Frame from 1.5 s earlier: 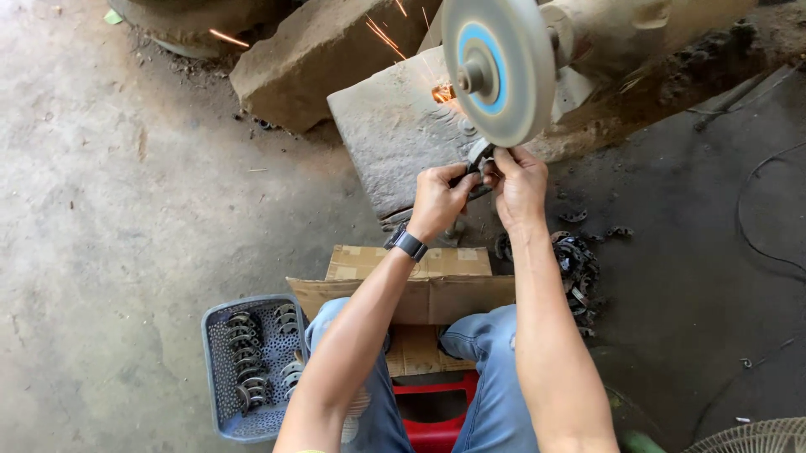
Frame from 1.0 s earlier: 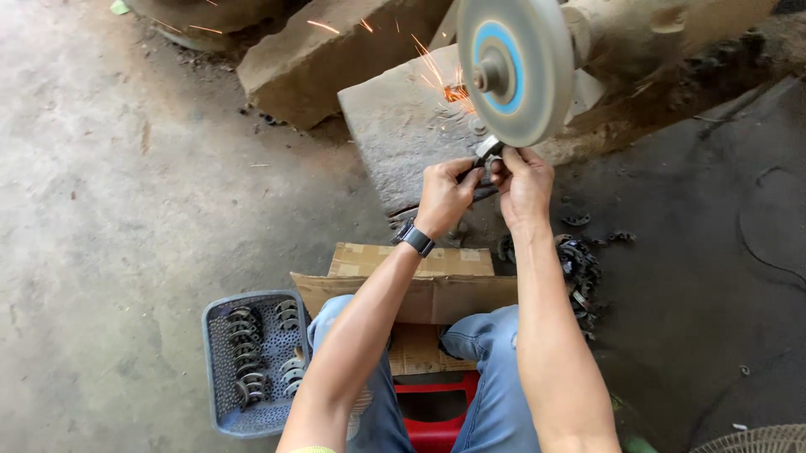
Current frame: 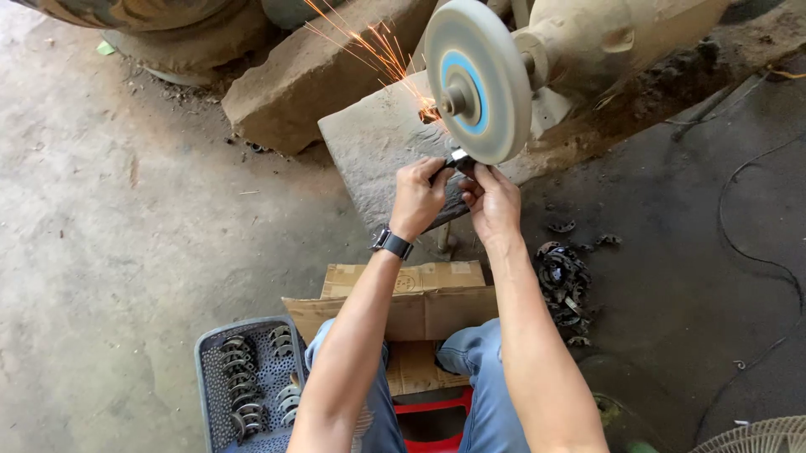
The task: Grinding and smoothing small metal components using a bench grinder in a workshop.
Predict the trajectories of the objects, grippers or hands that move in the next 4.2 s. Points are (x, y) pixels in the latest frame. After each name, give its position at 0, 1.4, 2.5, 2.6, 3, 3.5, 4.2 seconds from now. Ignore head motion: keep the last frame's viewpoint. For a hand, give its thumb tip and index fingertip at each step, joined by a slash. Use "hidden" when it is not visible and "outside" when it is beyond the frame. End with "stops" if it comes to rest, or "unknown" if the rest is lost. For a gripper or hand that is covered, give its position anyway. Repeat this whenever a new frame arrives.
left hand: (448, 170)/(447, 163) (438, 169)/(434, 164) (445, 171)/(441, 163) (446, 171)/(444, 164) (425, 171)/(425, 162) (438, 178)/(436, 174) (440, 171)/(439, 165)
right hand: (481, 162)/(472, 157) (467, 151)/(460, 144) (473, 157)/(465, 149) (477, 159)/(469, 154) (458, 160)/(451, 153) (467, 159)/(460, 151) (470, 153)/(463, 147)

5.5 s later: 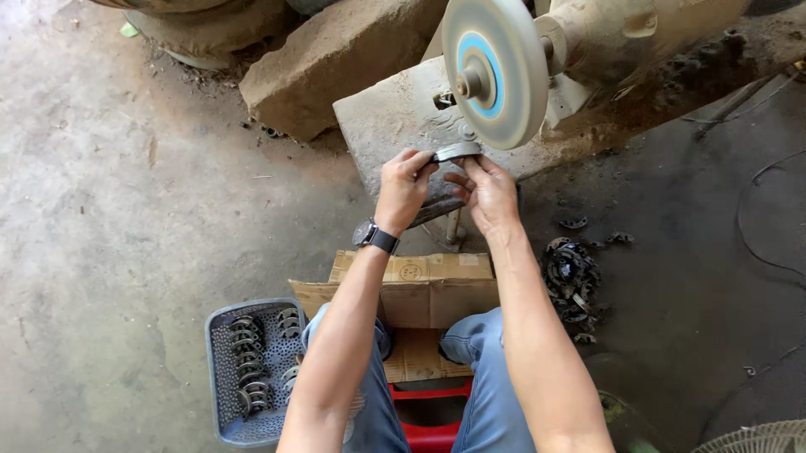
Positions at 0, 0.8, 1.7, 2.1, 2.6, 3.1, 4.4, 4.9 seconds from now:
curved metal brake shoe: (456, 151) (497, 159) (482, 159) (486, 155) (447, 162) (373, 240) (262, 347) hidden
left hand: (434, 165)/(434, 155) (483, 158)/(483, 163) (453, 172)/(461, 158) (467, 166)/(475, 149) (431, 192)/(432, 180) (378, 281)/(378, 258) (273, 341)/(271, 344) (255, 302)/(254, 296)
right hand: (469, 159)/(462, 152) (515, 163)/(506, 161) (489, 163)/(481, 158) (501, 155)/(492, 150) (456, 159)/(447, 156) (378, 226)/(370, 229) (245, 296)/(237, 289) (282, 267)/(270, 263)

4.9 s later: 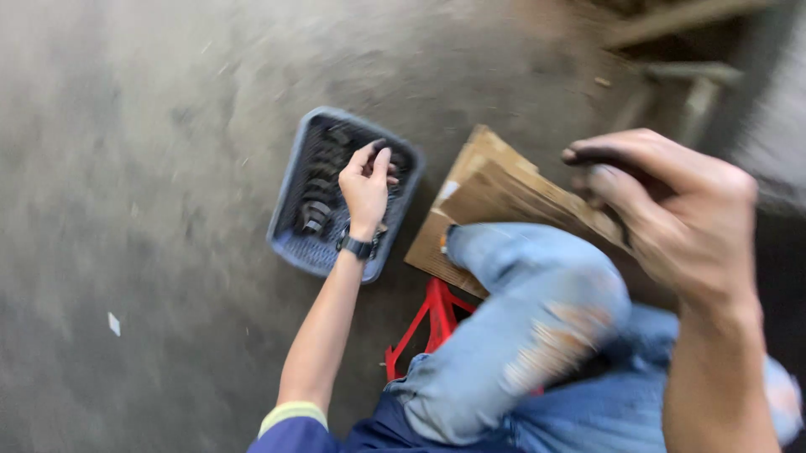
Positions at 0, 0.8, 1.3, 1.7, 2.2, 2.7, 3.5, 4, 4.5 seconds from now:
curved metal brake shoe: hidden hidden (633, 294) outside outside outside outside outside outside
left hand: (384, 152)/(384, 142) outside outside outside outside outside outside outside outside
right hand: (604, 170)/(587, 152) (708, 332)/(711, 326) (628, 287)/(639, 298) outside outside outside outside outside outside

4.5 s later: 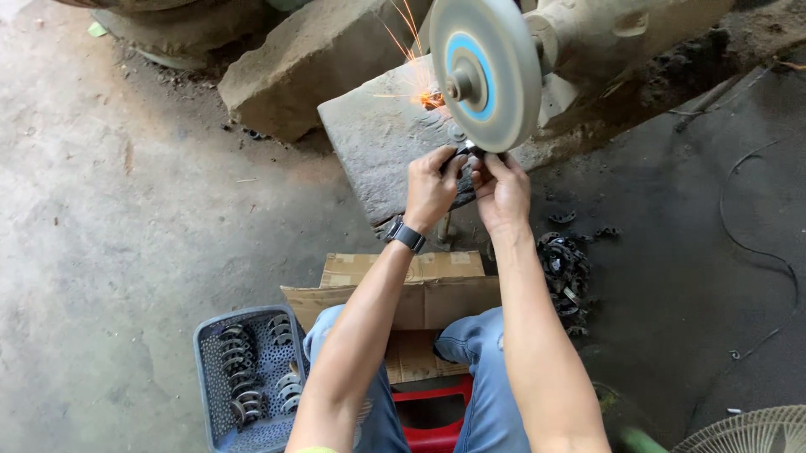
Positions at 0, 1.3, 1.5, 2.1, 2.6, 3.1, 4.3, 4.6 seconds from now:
curved metal brake shoe: (469, 148) (464, 150) (462, 150) (451, 150) (447, 149) stops
left hand: (463, 157)/(460, 151) (457, 163)/(456, 152) (453, 167)/(451, 158) (440, 169)/(440, 160) (438, 172)/(429, 171) (435, 169)/(434, 165) (430, 168)/(427, 162) (424, 168)/(425, 161)
right hand: (491, 151)/(488, 142) (486, 149)/(483, 140) (482, 151)/(478, 141) (468, 152)/(466, 142) (465, 152)/(462, 145) (460, 149)/(456, 140) (458, 153)/(452, 145) (454, 154)/(448, 146)

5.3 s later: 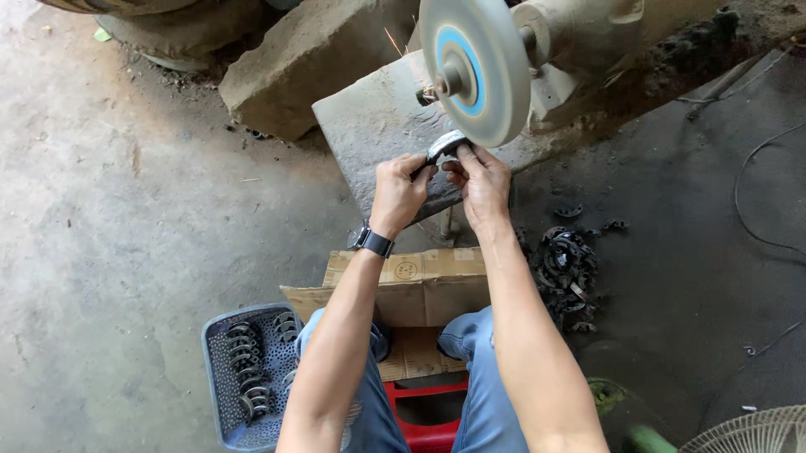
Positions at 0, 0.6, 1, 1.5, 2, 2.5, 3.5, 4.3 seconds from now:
curved metal brake shoe: (446, 143) (449, 140) (448, 140) (445, 142) (444, 146) (444, 141) (475, 146) (480, 147)
left hand: (433, 169)/(432, 161) (432, 165)/(431, 155) (433, 166)/(431, 157) (433, 166)/(431, 157) (427, 171)/(428, 161) (428, 166)/(425, 158) (463, 152)/(459, 147) (460, 145)/(462, 153)
right hand: (462, 148)/(456, 140) (462, 145)/(455, 140) (462, 146)/(456, 139) (464, 146)/(456, 139) (457, 151)/(451, 143) (456, 147)/(449, 143) (492, 149)/(485, 145) (496, 153)/(485, 152)

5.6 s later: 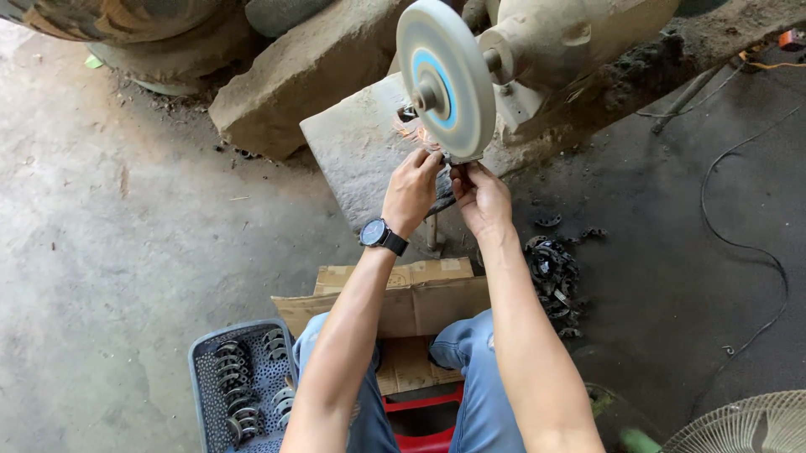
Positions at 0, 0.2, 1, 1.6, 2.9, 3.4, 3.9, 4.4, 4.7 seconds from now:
curved metal brake shoe: (458, 165) (447, 162) (382, 215) (372, 314) (343, 331) (163, 375) (230, 374) (231, 371) hidden
left hand: (435, 170)/(441, 155) (428, 171)/(431, 158) (381, 254)/(386, 237) (373, 365)/(373, 340) (341, 375)/(338, 350) (186, 391)/(183, 386) (244, 367)/(240, 373) (239, 361)/(236, 363) (221, 311)/(222, 301)
right hand: (473, 163)/(465, 157) (464, 159)/(457, 153) (389, 201)/(375, 209) (381, 295)/(372, 292) (348, 312)/(341, 309) (169, 377)/(157, 368) (183, 396)/(163, 380) (210, 364)/(198, 348) (266, 306)/(256, 306)

